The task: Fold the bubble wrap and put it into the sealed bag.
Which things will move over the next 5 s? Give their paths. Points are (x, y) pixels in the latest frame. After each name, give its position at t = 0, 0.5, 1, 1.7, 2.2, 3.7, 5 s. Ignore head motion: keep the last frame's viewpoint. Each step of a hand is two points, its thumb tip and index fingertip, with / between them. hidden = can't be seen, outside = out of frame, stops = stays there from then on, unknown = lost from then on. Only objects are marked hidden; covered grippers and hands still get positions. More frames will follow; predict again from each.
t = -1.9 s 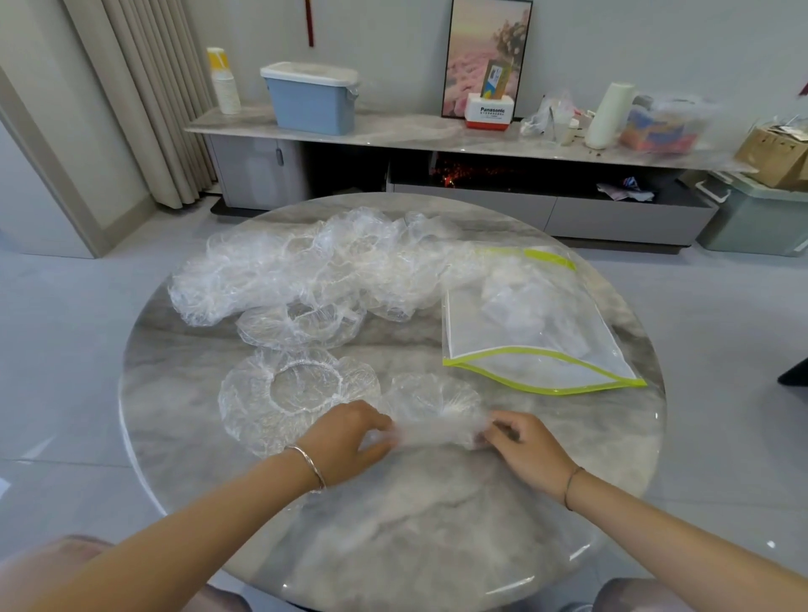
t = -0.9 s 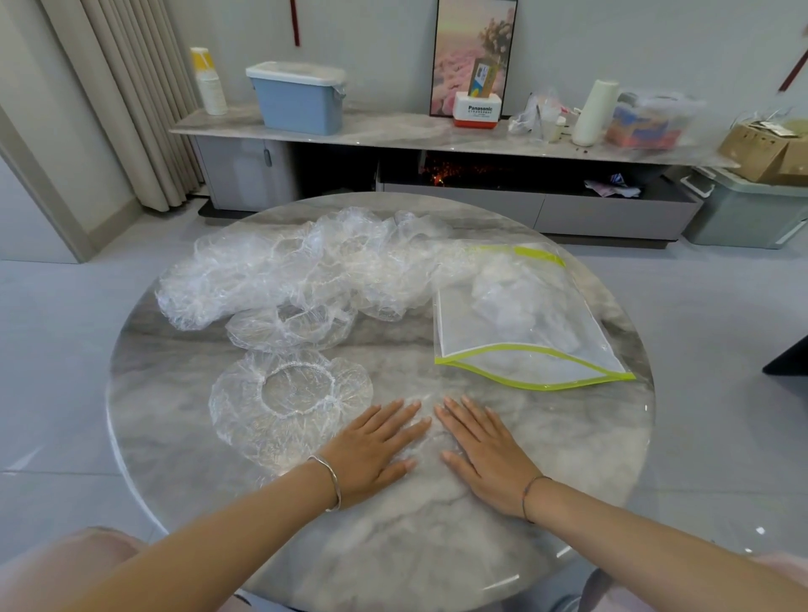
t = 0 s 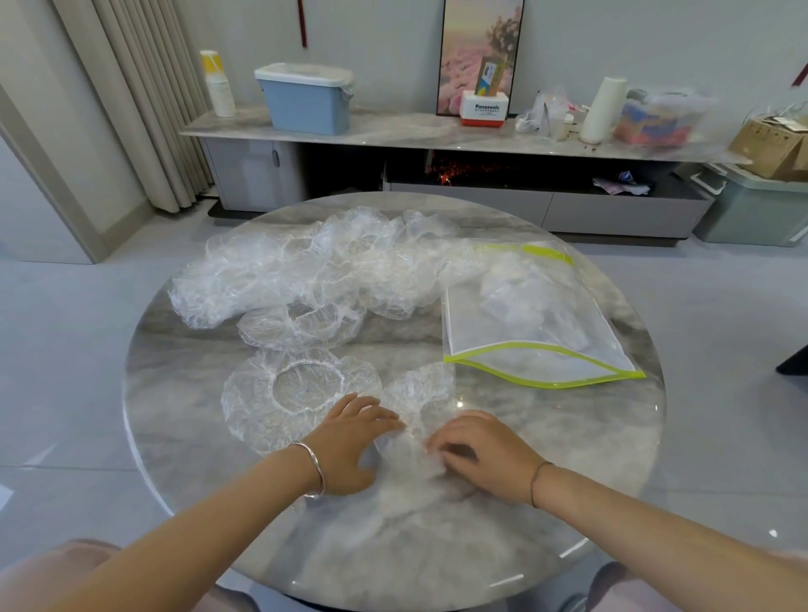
clear plastic cover: (417, 416) (418, 414) (400, 427) (420, 426) (416, 433) (429, 436) (439, 406)
left hand: (377, 464)/(410, 416) (396, 428)/(380, 431) (401, 459)/(400, 430) (397, 455)/(400, 451) (390, 412)/(380, 423) (421, 449)/(425, 418) (427, 388)/(423, 395)
right hand: (437, 447)/(430, 450) (447, 417)/(438, 390) (425, 459)/(408, 408) (442, 464)/(433, 440) (437, 420)/(446, 416) (442, 461)/(430, 410) (446, 415)/(458, 400)

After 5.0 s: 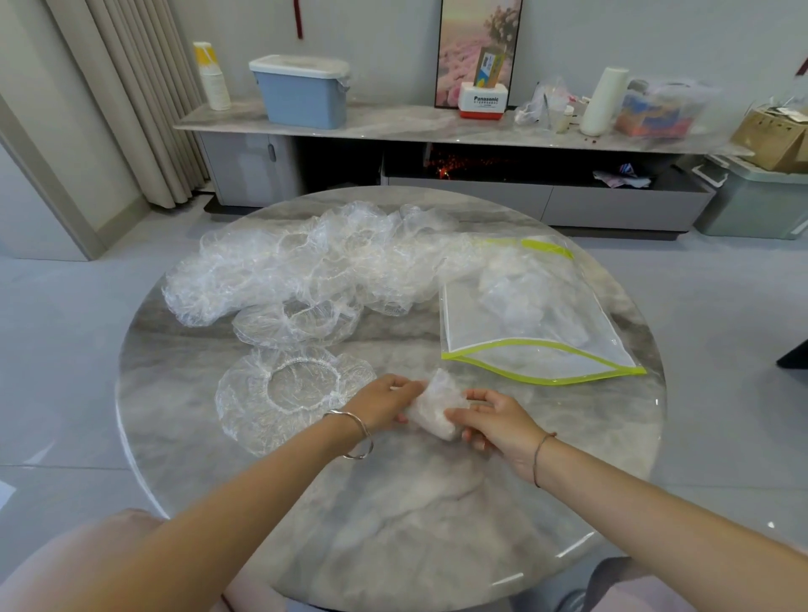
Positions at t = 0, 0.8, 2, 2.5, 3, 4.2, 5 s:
clear plastic cover: (436, 405) (491, 355) (459, 294) stops
clear plastic cover: (293, 396) (293, 396) (286, 395) (366, 427) (372, 426) (395, 432) (386, 410)
left hand: (425, 385)/(420, 393) (477, 340)/(482, 311) (346, 394)/(344, 362) (422, 497)/(418, 443) (357, 490)/(389, 439) (383, 438)/(387, 385) (342, 429)/(367, 400)
right hand: (443, 413)/(456, 398) (502, 367)/(490, 350) (495, 414)/(463, 386) (438, 450)/(432, 447) (445, 444)/(420, 409) (415, 441)/(410, 391) (396, 491)/(385, 422)

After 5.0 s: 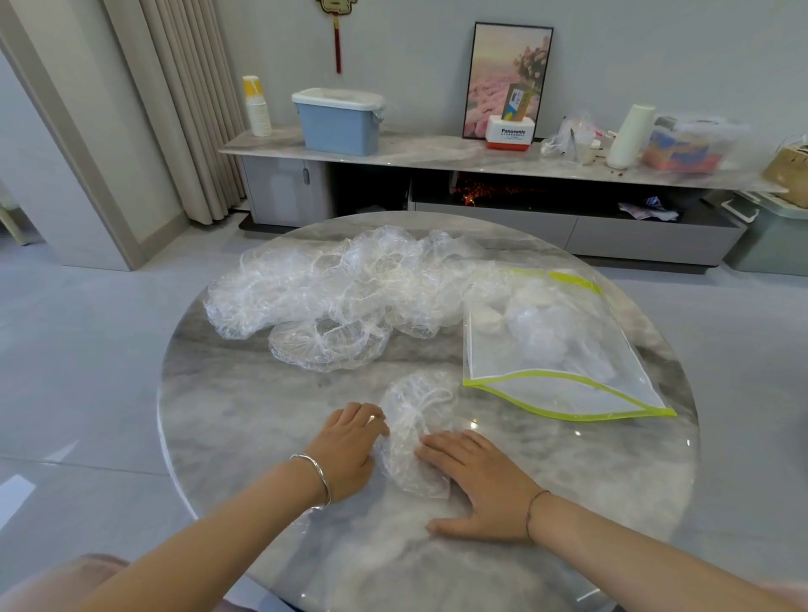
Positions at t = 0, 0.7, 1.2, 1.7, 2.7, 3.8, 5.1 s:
clear plastic cover: (417, 432) (430, 452) (429, 467) (431, 446) (440, 450) (432, 453) (537, 383)
clear zip bag with green trim: (555, 344) (555, 344) (555, 344) (555, 344) (555, 344) (555, 344) (573, 339)
left hand: (372, 448)/(395, 420) (402, 459)/(381, 462) (416, 479)/(427, 459) (397, 494)/(408, 468) (429, 497)/(431, 470) (427, 448)/(406, 462) (537, 318)/(543, 306)
right hand: (423, 515)/(413, 443) (455, 442)/(464, 434) (441, 481)/(435, 448) (450, 475)/(433, 459) (462, 439)/(450, 423) (437, 451)/(455, 465) (554, 393)/(544, 386)

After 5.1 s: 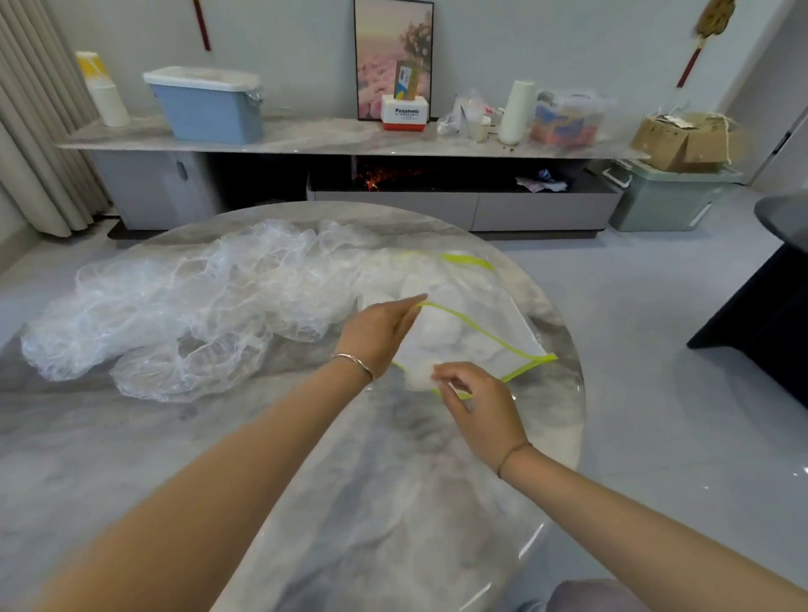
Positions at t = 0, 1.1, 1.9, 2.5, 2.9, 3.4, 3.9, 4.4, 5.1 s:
clear plastic cover: (189, 366) (189, 366) (269, 406) (274, 432) (298, 432) (325, 444) (323, 449) (319, 460) (332, 463)
clear zip bag with green trim: (457, 322) (455, 318) (437, 333) stops
left hand: (415, 305)/(423, 291) (422, 308)/(429, 297) (294, 490)/(298, 470) (253, 470)/(254, 469) (253, 470)/(269, 445) (282, 492)/(297, 436) (297, 461)/(306, 413) (311, 478)/(316, 426) (299, 486)/(304, 461)
right hand: (440, 382)/(430, 376) (415, 377)/(407, 352) (346, 475)/(313, 417) (273, 459)/(269, 404) (348, 432)/(335, 429) (364, 432)/(359, 444) (338, 443)/(331, 401) (332, 477)/(325, 417) (366, 475)/(340, 461)

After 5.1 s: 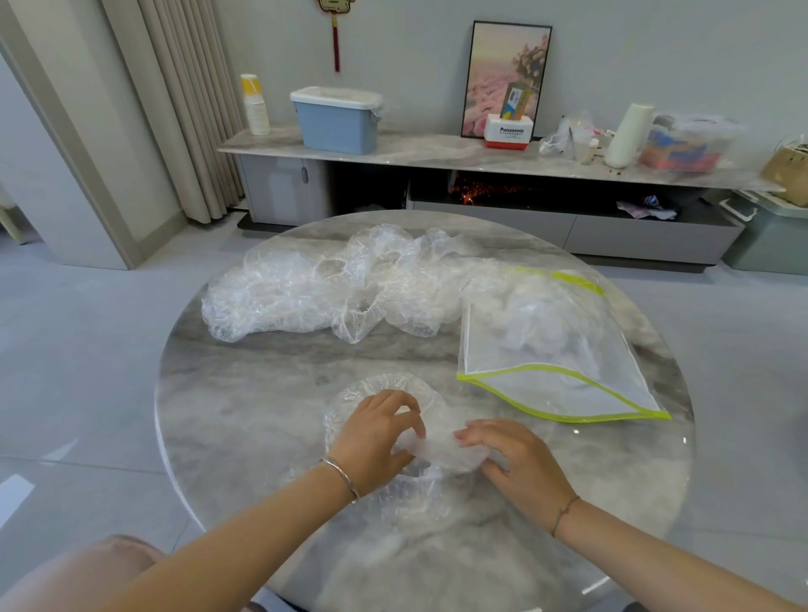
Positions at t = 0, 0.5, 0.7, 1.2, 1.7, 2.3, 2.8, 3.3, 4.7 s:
clear plastic cover: (444, 444) (486, 457) (483, 453) (485, 458) (478, 455) (468, 451) (470, 449) (463, 452) (473, 442)
left hand: (417, 458)/(424, 437) (465, 460)/(455, 443) (454, 453)/(445, 431) (471, 478)/(474, 463) (458, 478)/(460, 455) (446, 443)/(438, 428) (450, 473)/(456, 453) (468, 473)/(466, 432) (473, 421)/(461, 423)
right hand: (475, 461)/(457, 443) (498, 474)/(509, 479) (502, 457)/(519, 455) (492, 477)/(485, 451) (495, 480)/(489, 466) (491, 446)/(506, 447) (481, 442)/(477, 434) (484, 459)/(480, 451) (475, 437)/(476, 420)

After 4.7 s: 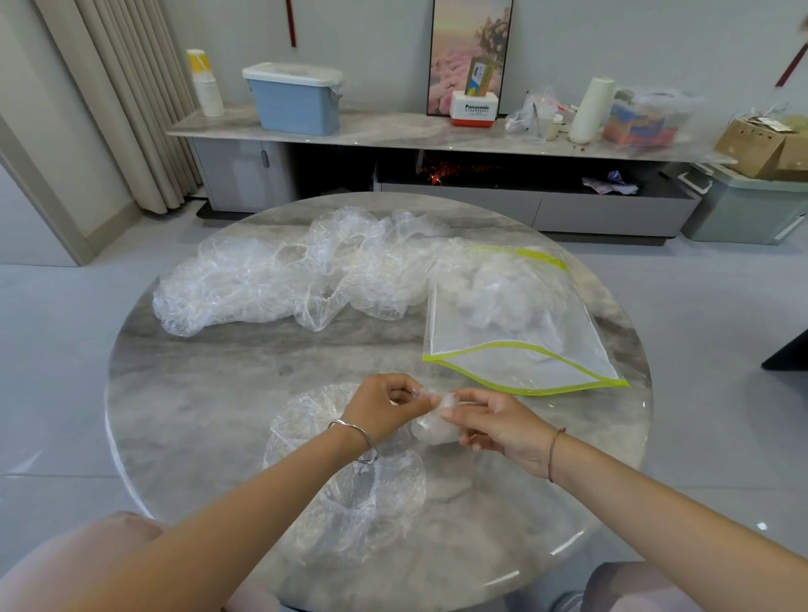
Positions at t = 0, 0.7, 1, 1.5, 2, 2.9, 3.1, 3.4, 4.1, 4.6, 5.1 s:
clear plastic cover: (436, 421) (500, 369) hidden hidden hidden hidden hidden hidden hidden hidden hidden
clear plastic cover: (345, 473) (345, 473) (345, 473) (345, 473) (359, 469) (373, 407) (380, 410) (389, 429) (377, 438) (380, 443) (391, 423)
left hand: (438, 401)/(426, 403) (471, 366)/(471, 317) (471, 306)/(480, 291) (477, 296)/(484, 287) (381, 449)/(368, 408) (370, 446)/(375, 438) (361, 412)/(368, 437) (357, 408)/(358, 423) (381, 476)/(376, 402) (370, 528)/(377, 416) (369, 436)/(353, 445)
right hand: (439, 416)/(441, 400) (502, 402)/(501, 366) (487, 382)/(477, 354) (482, 341)/(484, 322) (417, 490)/(395, 427) (422, 496)/(406, 428) (424, 434)/(424, 438) (433, 413)/(443, 423) (400, 450)/(396, 404) (394, 468)/(385, 465) (426, 418)/(429, 424)

